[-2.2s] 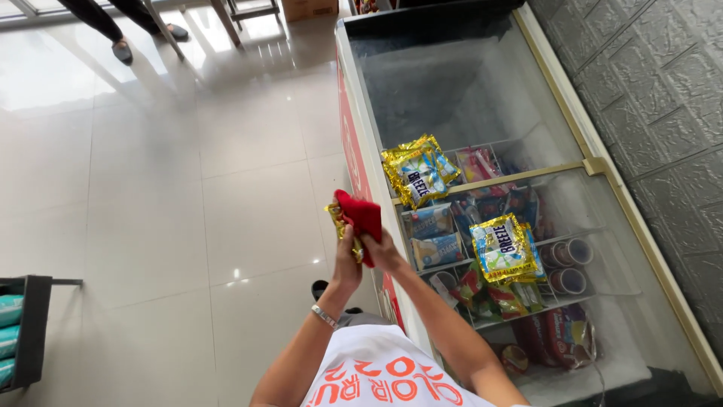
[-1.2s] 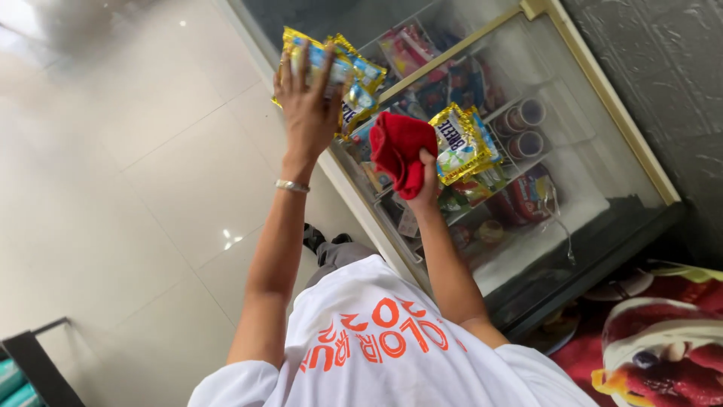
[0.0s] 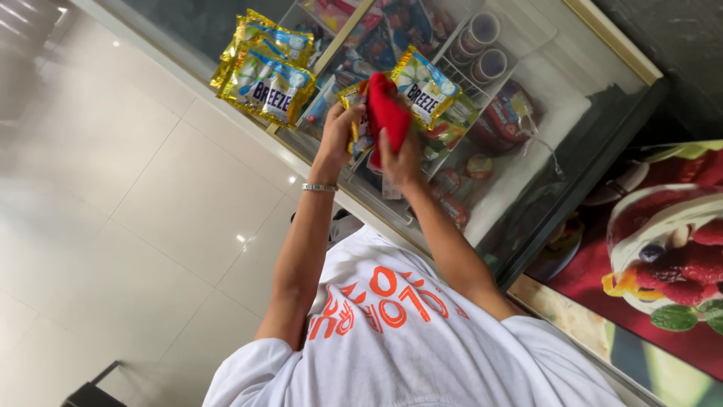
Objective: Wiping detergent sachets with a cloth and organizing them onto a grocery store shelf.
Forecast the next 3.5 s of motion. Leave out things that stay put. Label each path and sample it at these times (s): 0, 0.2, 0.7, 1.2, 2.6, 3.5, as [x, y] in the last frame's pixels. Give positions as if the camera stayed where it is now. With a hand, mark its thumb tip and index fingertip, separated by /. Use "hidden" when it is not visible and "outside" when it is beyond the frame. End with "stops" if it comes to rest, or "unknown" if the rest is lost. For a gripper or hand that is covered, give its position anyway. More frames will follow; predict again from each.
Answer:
red cloth: [387, 111] [342, 137] [264, 114] [277, 181] [163, 249] [160, 209]
gold Breeze detergent sachet: [357, 116] [329, 123] [248, 184] [219, 173] [157, 229] [243, 210]
left hand: [362, 107]/[358, 107] [313, 100]/[349, 102] [208, 187]/[219, 141] [159, 192]/[165, 155] [84, 266]/[121, 196] [172, 230]/[168, 198]
right hand: [378, 129]/[394, 106] [339, 149]/[341, 109] [271, 137]/[290, 88] [259, 167]/[256, 149] [193, 269]/[155, 265] [183, 226]/[145, 204]

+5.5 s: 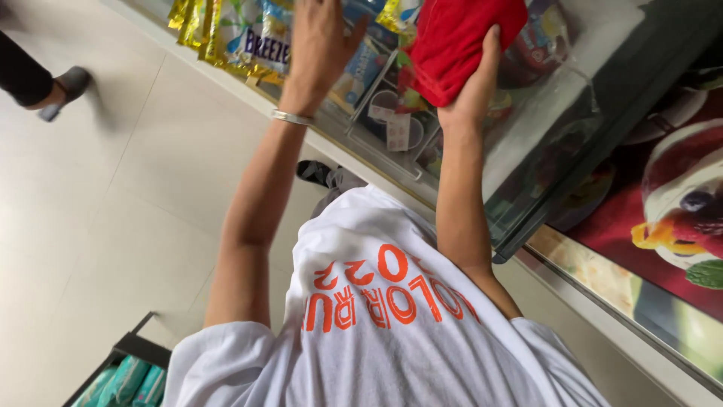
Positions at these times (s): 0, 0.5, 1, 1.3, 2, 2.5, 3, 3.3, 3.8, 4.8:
red cloth: [461, 43] [431, 30] [308, 43] [190, 138] [91, 87] [114, 83] [50, 190] [12, 228] outside outside
gold Breeze detergent sachet: [399, 14] [394, 26] [308, 69] [270, 41] [177, 114] [158, 96] [108, 115] [59, 190] [17, 250] [74, 290]
left hand: [379, 19]/outside [408, 50]/[406, 34] [282, 65]/[305, 51] [161, 106]/[202, 80] [132, 164]/[115, 149] [48, 160]/[36, 150] outside outside outside outside
right hand: [495, 39]/[475, 19] [424, 46]/[435, 23] [316, 75]/[321, 15] [223, 164]/[187, 131] [131, 89]/[134, 64] [139, 48]/[126, 58] [41, 146]/[60, 136] [69, 229]/[63, 214] outside outside

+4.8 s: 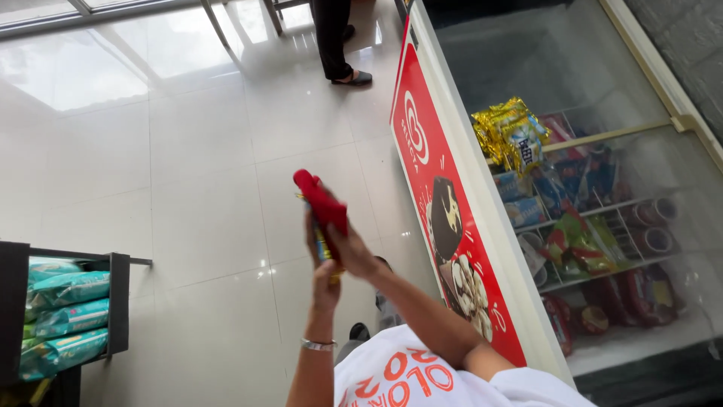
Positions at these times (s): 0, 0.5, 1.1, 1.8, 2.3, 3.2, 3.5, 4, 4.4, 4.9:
red cloth: [323, 205] [402, 222] [554, 273] [692, 366] stops
gold Breeze detergent sachet: [322, 240] [366, 230] [477, 217] [561, 259] [590, 268] hidden hidden hidden hidden hidden
stack of gold Breeze sachets: hidden hidden hidden hidden hidden [578, 265] [600, 290] [595, 295] [604, 302] [604, 299]
left hand: [318, 242]/[319, 218] [358, 252]/[363, 197] [448, 219]/[462, 202] [602, 247]/[579, 214] [607, 258]/[591, 207] [585, 267]/[581, 231] [584, 301]/[588, 260] [583, 300]/[595, 260] [573, 301]/[588, 264] [580, 311]/[596, 276]
right hand: [322, 219]/[315, 213] [381, 241]/[389, 210] [566, 288]/[560, 270] [519, 285]/[558, 252] [577, 283]/[588, 280] [555, 270]/[565, 269] [575, 301]/[617, 295] [572, 307]/[615, 294] [594, 304]/[627, 304] [592, 294]/[601, 315]

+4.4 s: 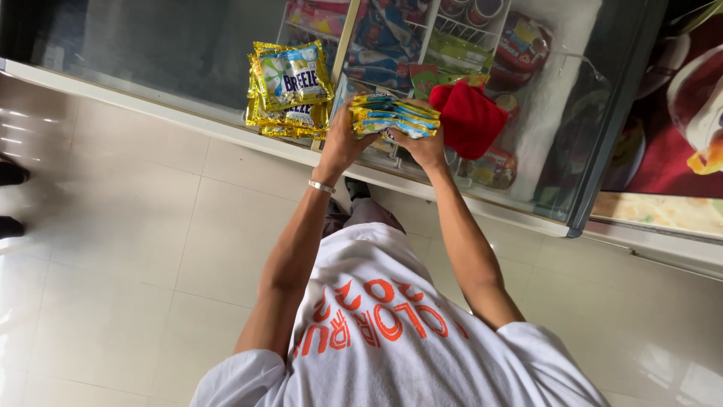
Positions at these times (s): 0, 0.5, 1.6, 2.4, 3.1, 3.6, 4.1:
stack of gold Breeze sachets: [394, 118] [391, 116] [290, 187] outside outside outside outside
left hand: [381, 139]/[356, 99] [389, 145]/[368, 106] [299, 200]/[276, 199] outside outside outside outside
right hand: [388, 132]/[405, 104] [376, 129]/[405, 129] [297, 189]/[298, 167] outside outside outside outside

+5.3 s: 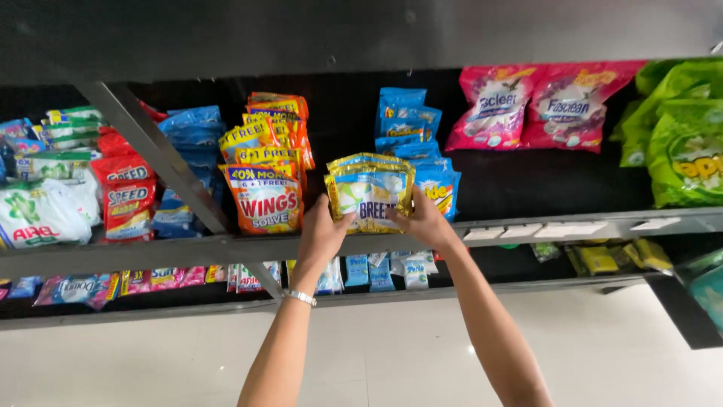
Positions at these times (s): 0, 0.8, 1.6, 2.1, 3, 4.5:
stack of gold Breeze sachets: [371, 194] [343, 130] [336, 96] [342, 95] [355, 116] hidden
left hand: [360, 215]/[338, 204] [327, 142]/[307, 131] [326, 106]/[323, 108] [342, 118]/[339, 119] [377, 156]/[376, 149] outside
right hand: [385, 214]/[396, 200] [355, 139]/[371, 142] [346, 108]/[359, 104] [361, 99]/[382, 76] [412, 163]/[411, 129] outside

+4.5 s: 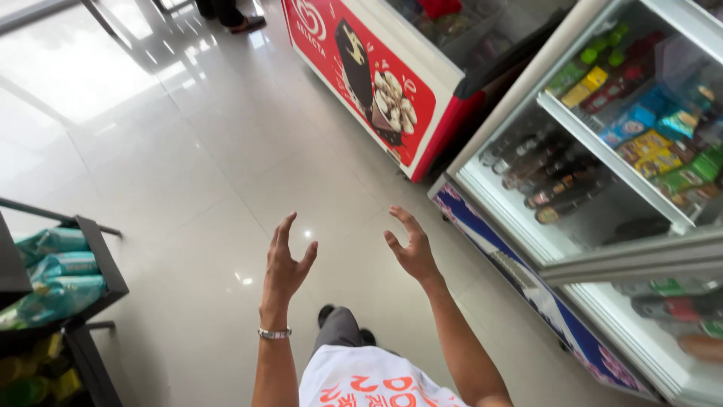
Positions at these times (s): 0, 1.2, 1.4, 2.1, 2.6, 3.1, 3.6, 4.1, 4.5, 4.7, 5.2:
stack of gold Breeze sachets: hidden outside outside [441, 3] outside outside outside outside outside outside outside
left hand: [314, 242]/[294, 211] [401, 10]/outside [404, 7]/outside [431, 45]/[412, 32] [429, 39]/[418, 5] [435, 38]/[423, 25] [447, 34]/[442, 21] [453, 28]/[437, 7] [448, 39]/[434, 16] [452, 32]/[435, 6] [458, 31]/[445, 10]
right hand: [383, 231]/[387, 210] [439, 24]/[442, 16] [447, 11]/[448, 9] [430, 29]/[444, 23] [433, 24]/[446, 15] [431, 31]/[441, 18] [461, 18]/outside [452, 47]/[464, 34] [450, 38]/[465, 21] [453, 32]/[464, 24] [462, 19]/[474, 2]

